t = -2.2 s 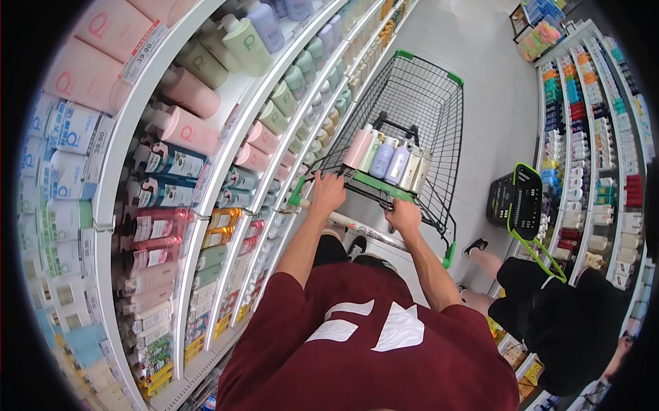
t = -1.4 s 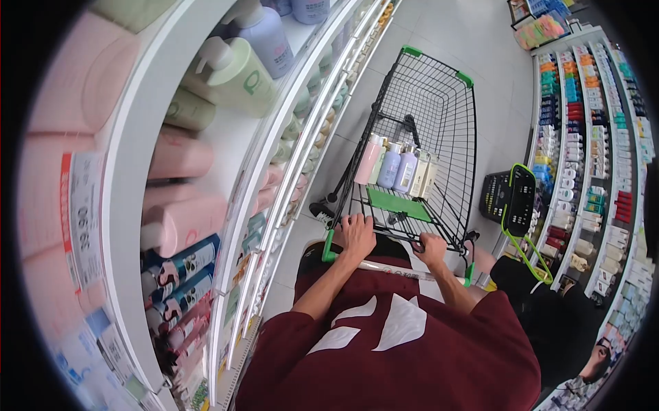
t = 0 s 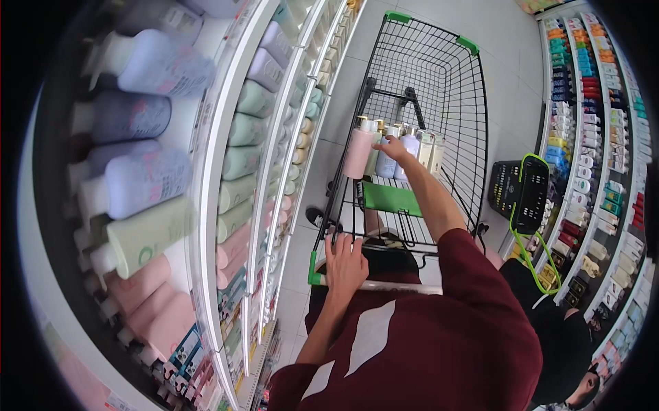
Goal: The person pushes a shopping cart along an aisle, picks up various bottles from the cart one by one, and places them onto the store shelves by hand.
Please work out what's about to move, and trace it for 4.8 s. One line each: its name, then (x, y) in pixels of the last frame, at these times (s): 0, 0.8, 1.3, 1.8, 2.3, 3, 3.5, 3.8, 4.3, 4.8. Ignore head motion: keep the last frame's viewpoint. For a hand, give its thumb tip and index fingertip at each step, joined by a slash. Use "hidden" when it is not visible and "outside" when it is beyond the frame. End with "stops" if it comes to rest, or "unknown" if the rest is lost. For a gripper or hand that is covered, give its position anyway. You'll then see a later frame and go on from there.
shopping cart with green trim: (414, 139) (414, 124) (416, 106) (418, 97) (421, 83) stops
pink pump bottle: (357, 152) (368, 151) (415, 157) (451, 210) (437, 194) (431, 198) (447, 185) (445, 194) (443, 198) (445, 199)
left hand: (361, 255)/(358, 240) (368, 240)/(367, 224) (367, 218)/(367, 202) (361, 189)/(361, 172) (432, 231)/(470, 230) (447, 266)/(458, 235) (441, 270)/(438, 232) (431, 251)/(439, 229) (446, 269)/(448, 233) (450, 279)/(451, 234)
right hand: (372, 147)/(384, 138) (374, 140)/(388, 132) (448, 153)/(451, 128) (550, 200)/(491, 159) (543, 181)/(490, 150) (538, 168)/(482, 152) (547, 176)/(487, 146) (550, 177)/(502, 159) (541, 179)/(491, 167) (553, 188)/(493, 171)

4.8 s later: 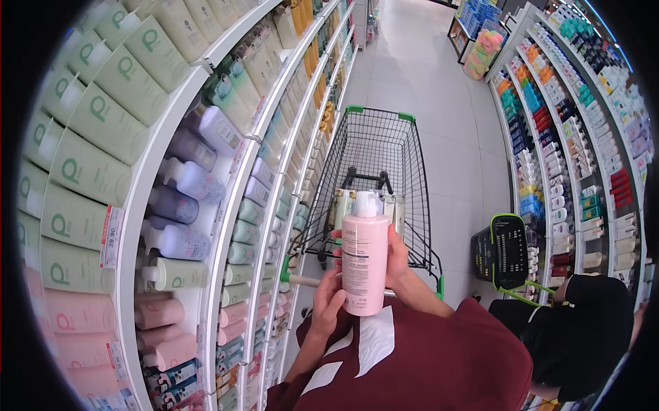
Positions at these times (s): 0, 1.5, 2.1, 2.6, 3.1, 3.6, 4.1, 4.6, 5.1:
pink pump bottle: (364, 260) (317, 299) (255, 333) (182, 333) (171, 334) hidden hidden hidden (179, 330)
left hand: (341, 289)/(347, 270) (297, 328)/(331, 302) (269, 364)/(257, 332) (188, 373)/(165, 368) (189, 366)/(169, 359) (192, 363)/(171, 355) (191, 364)/(173, 355) (190, 369)/(179, 363) (236, 349)/(234, 345)
right hand: (393, 220)/(345, 224) (322, 282)/(303, 270) (251, 352)/(250, 315) (192, 357)/(178, 311) (171, 348)/(159, 328) (176, 341)/(170, 325) (184, 339)/(177, 323) (184, 345)/(176, 327) (220, 311)/(209, 300)

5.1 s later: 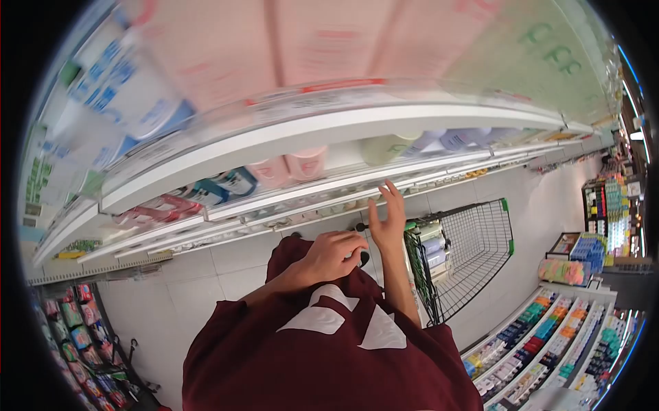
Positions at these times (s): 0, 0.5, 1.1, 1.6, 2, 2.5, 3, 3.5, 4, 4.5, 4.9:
pale green pump bottle: hidden (434, 238) (434, 238) (434, 238) (434, 238) (434, 238) (434, 238) (434, 238) (424, 241) (431, 240) (438, 252)
left hand: (358, 250)/(364, 247) (435, 275)/(439, 267) (428, 263)/(420, 252) (420, 260)/(420, 250) (417, 267)/(416, 259) (414, 279)/(413, 270) stops
right hand: (371, 203)/(381, 188) (418, 264)/(427, 261) (423, 262)/(419, 260) (414, 252)/(410, 254) (410, 250)/(402, 256) (405, 252)/(398, 260) (404, 254)/(397, 259) (415, 251)/(416, 252) (423, 232)/(428, 239) (425, 233)/(430, 237) (431, 254)/(436, 258)

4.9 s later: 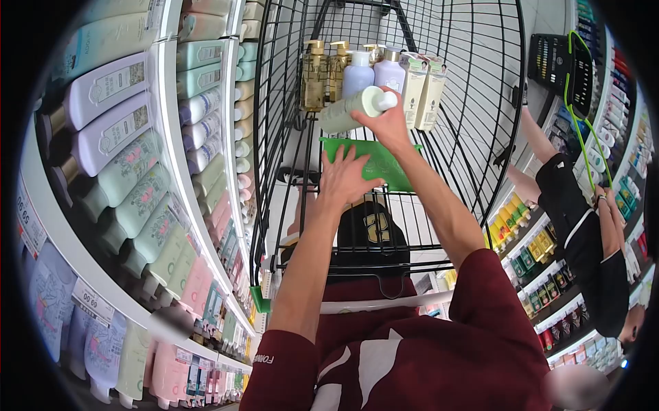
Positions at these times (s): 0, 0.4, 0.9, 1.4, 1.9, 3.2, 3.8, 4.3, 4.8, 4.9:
shopping cart with green trim: (377, 90) (377, 89) (388, 87) (417, 78) (390, 84) (406, 106) (405, 103) (407, 98) (403, 89) (403, 87)
pale green pump bottle: (352, 111) (424, 99) (441, 109) (469, 112) (452, 119) outside outside outside outside outside
left hand: (382, 183)/(366, 154) (381, 183)/(366, 153) (382, 181)/(367, 152) (373, 237)/(362, 210) (353, 243)/(344, 237) (354, 227)/(338, 224) (353, 231)/(339, 225) (353, 229)/(337, 224) stops
right hand: (354, 114)/(380, 89) (424, 114)/(455, 88) (418, 122)/(449, 100) (424, 113)/(455, 94) (420, 101)/(455, 82) (446, 348)/(506, 331) (442, 314)/(486, 272) (492, 364)/(535, 306) (456, 337)/(484, 286) (450, 340)/(478, 290)

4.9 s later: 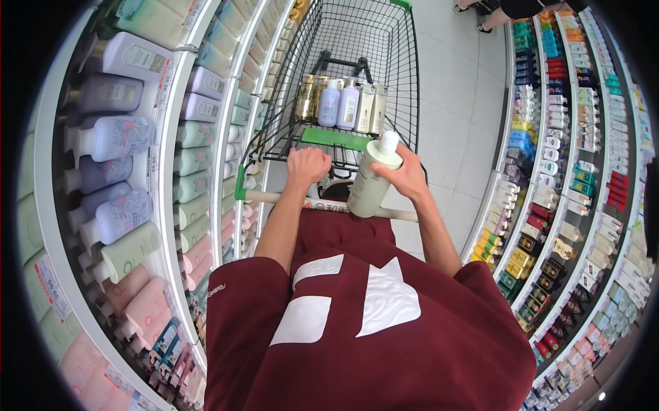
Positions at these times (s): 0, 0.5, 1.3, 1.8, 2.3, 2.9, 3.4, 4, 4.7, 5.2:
shopping cart with green trim: (344, 99) (349, 83) stops
pale green pump bottle: (374, 179) (347, 187) (352, 188) (348, 191) (349, 201) (360, 195) (360, 197) (354, 200) (320, 211) (232, 259)
left hand: (325, 155)/(317, 163) (323, 158)/(316, 162) (344, 208)/(332, 176) (347, 227)/(337, 178) (330, 236)/(360, 206) (348, 236)/(352, 196) (345, 232)/(353, 198) (324, 222)/(349, 203) (279, 215)/(314, 208) (220, 276)/(229, 249)
right hand: (373, 168)/(380, 146) (343, 191)/(350, 160) (351, 186)/(363, 159) (377, 191)/(383, 135) (379, 178)/(337, 160) (386, 180)/(354, 161) (389, 177)/(354, 162) (392, 163)/(348, 168) (351, 172)/(315, 166) (231, 283)/(237, 229)

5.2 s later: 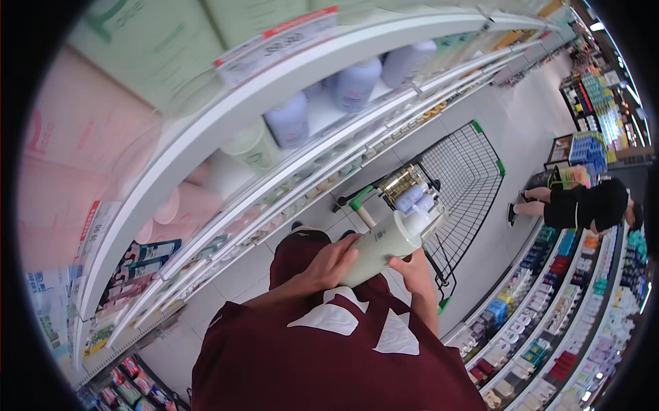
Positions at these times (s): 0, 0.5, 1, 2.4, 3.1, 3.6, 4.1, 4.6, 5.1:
pale green pump bottle: (379, 248) (295, 242) (245, 206) hidden hidden hidden (217, 180) stops
left hand: (358, 252)/(366, 239) (271, 259)/(260, 221) (194, 242)/(187, 216) (208, 231)/(195, 200) (210, 232)/(196, 198) (206, 237)/(202, 211) (281, 238)/(290, 235) (414, 229)/(417, 217) (416, 219)/(409, 218)
right hand: (390, 262)/(389, 232) (299, 270)/(335, 210) (224, 245)/(273, 176) (213, 204)/(224, 170) (213, 199)/(222, 169) (349, 206)/(355, 196) (404, 236)/(410, 230) (430, 242)/(428, 238) (426, 232)/(426, 230)

